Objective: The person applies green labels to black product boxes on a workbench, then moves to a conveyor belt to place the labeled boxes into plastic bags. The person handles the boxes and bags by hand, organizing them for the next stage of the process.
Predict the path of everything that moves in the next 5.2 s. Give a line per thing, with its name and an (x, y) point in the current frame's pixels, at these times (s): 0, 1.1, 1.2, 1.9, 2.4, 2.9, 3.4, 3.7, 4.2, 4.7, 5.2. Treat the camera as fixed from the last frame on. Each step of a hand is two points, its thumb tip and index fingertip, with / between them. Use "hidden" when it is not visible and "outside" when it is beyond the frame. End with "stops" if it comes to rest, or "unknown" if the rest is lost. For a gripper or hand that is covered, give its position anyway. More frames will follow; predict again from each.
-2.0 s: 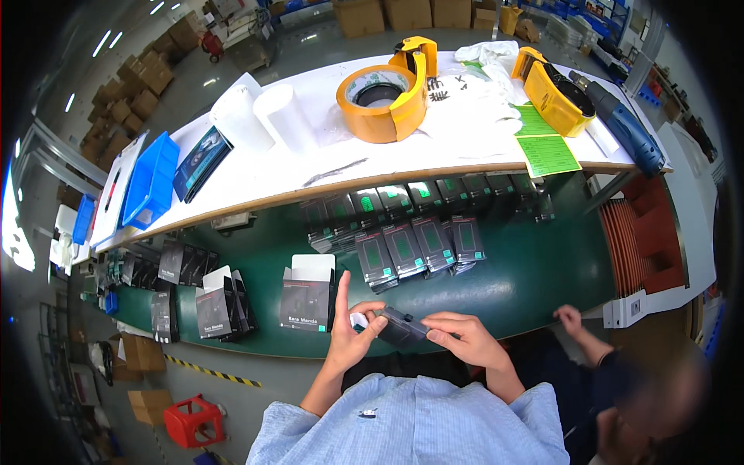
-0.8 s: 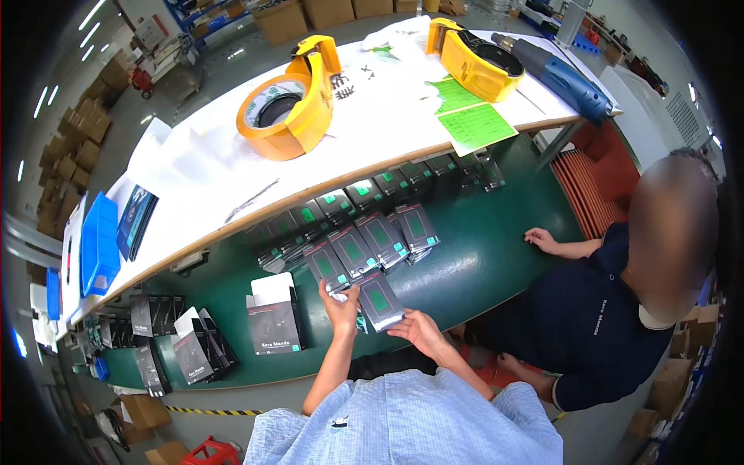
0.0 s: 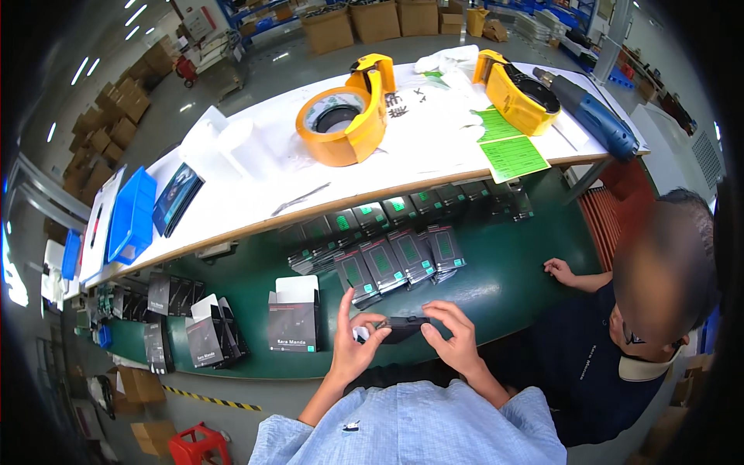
small black product box: (402, 328) (317, 307) (320, 306) (406, 299) (409, 307) (458, 310) (498, 302) (440, 327) stops
sheet of green labels: (362, 334) (336, 330) (336, 331) (368, 338) (373, 345) (375, 343) (384, 387) (366, 407) (267, 425) (253, 418) (250, 388)
small green label: hidden hidden hidden hidden hidden hidden hidden (358, 360) (258, 395) (252, 391) (259, 366)
left hand: (388, 330)/(351, 290) (356, 316)/(308, 292) (357, 317)/(309, 292) (387, 328)/(350, 301) (394, 332)/(363, 312) (389, 323)/(358, 299) (381, 355)/(375, 342) (354, 376)/(358, 364) (257, 401)/(258, 398) (248, 395)/(250, 396) (256, 367)/(257, 369)
right hand: (423, 328)/(426, 313) (388, 349)/(393, 332) (387, 342)/(395, 324) (393, 334)/(395, 323) (392, 332)/(399, 323) (461, 307)/(465, 302) (490, 321)/(487, 314) (381, 365)/(376, 362) (279, 382)/(279, 378) (329, 342)/(336, 334) (339, 336)/(344, 327)

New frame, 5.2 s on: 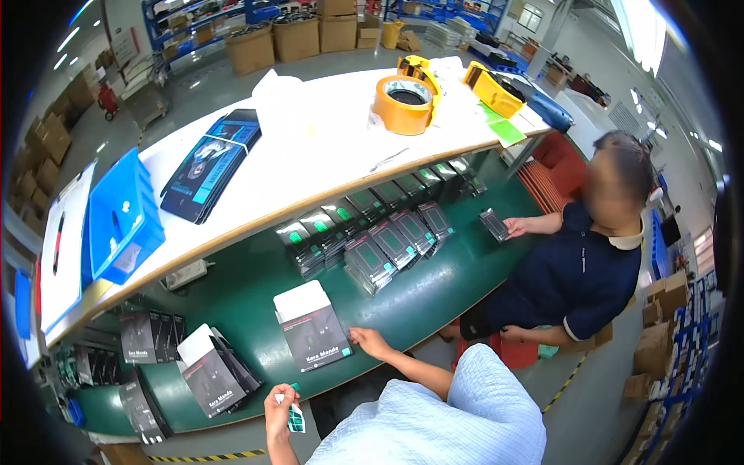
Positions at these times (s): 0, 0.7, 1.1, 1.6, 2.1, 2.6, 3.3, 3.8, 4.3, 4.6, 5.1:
sheet of green labels: (294, 416) (217, 406) (222, 406) (225, 403) (224, 397) (222, 396) (224, 403) (226, 407) stops
left hand: (292, 389)/(293, 392) (228, 392)/(228, 392) (239, 390)/(239, 388) stops
right hand: (352, 332)/(351, 324) (317, 355)/(317, 348) (252, 394)/(257, 383) (254, 394)/(256, 387) (369, 291)/(394, 271) (339, 324)/(338, 316) (253, 403)/(259, 389) stops

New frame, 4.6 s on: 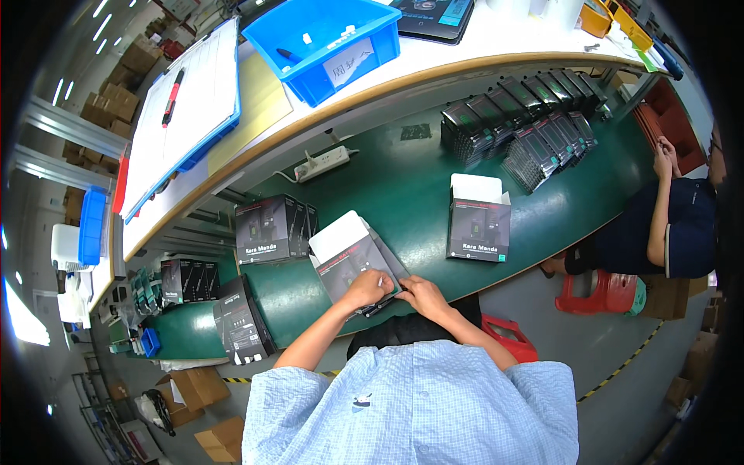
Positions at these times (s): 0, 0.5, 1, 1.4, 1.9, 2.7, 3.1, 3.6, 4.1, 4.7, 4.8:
sheet of green labels: (366, 309) (368, 308) (367, 309) (369, 309) (363, 302) (351, 288) (413, 294) (420, 299) (435, 287) stops
flat black box with white flap: (479, 220) (479, 220) (479, 220) (479, 220) (479, 220) (479, 220) (479, 220) (455, 224) (430, 218) stops
flat black box with white flap: (352, 259) (352, 259) (352, 259) (352, 259) (352, 259) (383, 251) (546, 240) (506, 247) (495, 204) stops
small green label: hidden hidden hidden (395, 292) (407, 287) (428, 279) (559, 281) (548, 252) (534, 220) stops
left hand: (389, 287)/(386, 286) (387, 288)/(386, 288) (387, 288)/(386, 288) (386, 288)/(386, 288) (394, 291)/(383, 285) (347, 257)/(344, 253) (426, 273)/(417, 247) (438, 284)/(427, 253) (440, 259)/(436, 251) (424, 270)/(419, 250) (424, 276)/(416, 252)
right hand: (400, 296)/(402, 282) (401, 296)/(402, 282) (400, 297)/(401, 282) (400, 297)/(401, 282) (400, 297)/(402, 283) (428, 272)/(426, 273) (561, 274)/(557, 276) (528, 278)/(526, 276) (473, 256)/(477, 249) (448, 276)/(443, 273) (450, 275)/(442, 275)

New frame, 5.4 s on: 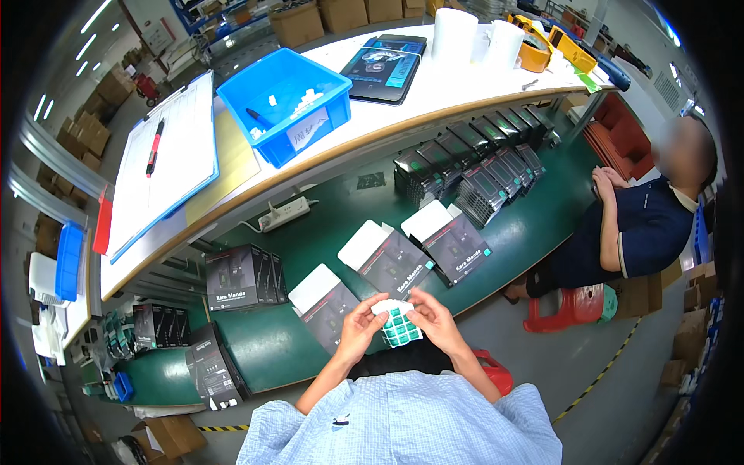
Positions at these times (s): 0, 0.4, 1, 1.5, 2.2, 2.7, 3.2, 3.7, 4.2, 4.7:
sheet of green labels: (399, 323) (399, 328) (393, 333) (392, 334) (417, 327) (416, 330) (416, 330) (417, 330) (416, 331) (403, 335)
left hand: (387, 316)/(386, 297) (389, 323)/(390, 314) (383, 327)/(381, 317) (381, 328)/(379, 323) (363, 325)/(363, 325) (366, 321)/(364, 321) (367, 322)/(363, 321) (366, 323)/(365, 324) (370, 324)/(363, 322) (372, 323)/(357, 314)
right hand: (411, 311)/(406, 305) (408, 318)/(406, 315) (401, 321)/(401, 318) (399, 322)/(398, 320) (427, 315)/(428, 314) (426, 318)/(428, 318) (427, 318)/(428, 317) (426, 318)/(427, 317) (426, 319)/(427, 318) (409, 324)/(410, 323)

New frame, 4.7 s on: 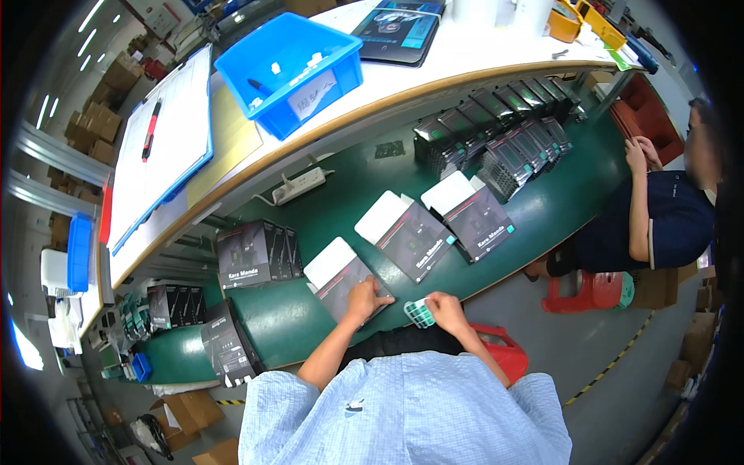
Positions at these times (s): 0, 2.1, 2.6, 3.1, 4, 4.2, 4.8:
sheet of green labels: (420, 313) (370, 316) (331, 294) (321, 290) (440, 276) (447, 268) (393, 294)
flat black box with white flap: (345, 282) (451, 221) stops
left hand: (388, 299)/(373, 290) (212, 282)/(217, 282) (253, 285)/(264, 281) (253, 303)/(254, 300) (427, 273)/(424, 255) (436, 272)/(433, 257) (378, 294)/(379, 286)
right hand: (426, 301)/(427, 300) (371, 301)/(370, 300) (320, 285)/(321, 282) (319, 275)/(315, 274) (453, 264)/(448, 258) (464, 257)/(459, 252) (396, 282)/(396, 280)

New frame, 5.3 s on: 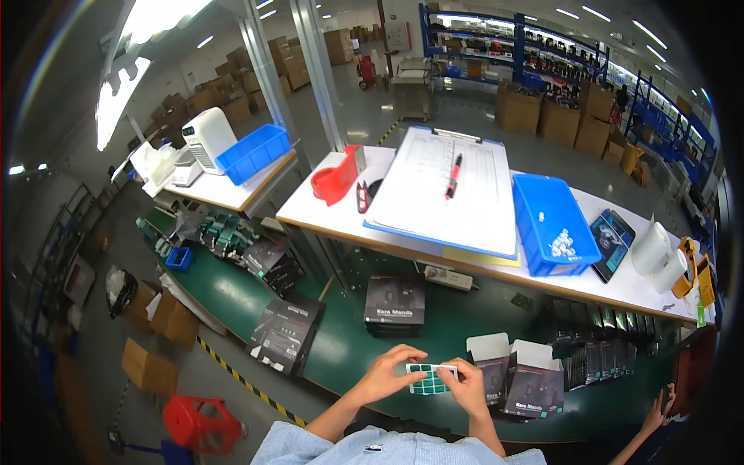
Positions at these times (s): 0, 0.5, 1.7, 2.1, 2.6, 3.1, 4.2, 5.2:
sheet of green labels: (430, 379) (378, 335) (457, 391) (464, 398) (459, 396) (427, 381) (426, 369) (428, 378)
small green label: hidden hidden hidden hidden hidden (421, 366) (411, 319) (412, 321)
small red snips: (363, 196) (363, 196) (580, 422) (581, 429) hidden hidden hidden hidden
left hand: (424, 373)/(425, 358) (360, 336)/(357, 319) (442, 385)/(446, 370) (451, 389)/(456, 374) (447, 389)/(450, 381) (421, 371)/(421, 360) (411, 318)/(410, 317) (411, 319)/(410, 317)
right hand: (439, 371)/(440, 368) (337, 257)/(347, 231) (571, 428)/(569, 426) (582, 429)/(582, 428) (585, 394)/(584, 390) (442, 375)/(440, 373) (442, 362)/(437, 365) (443, 370)/(437, 372)

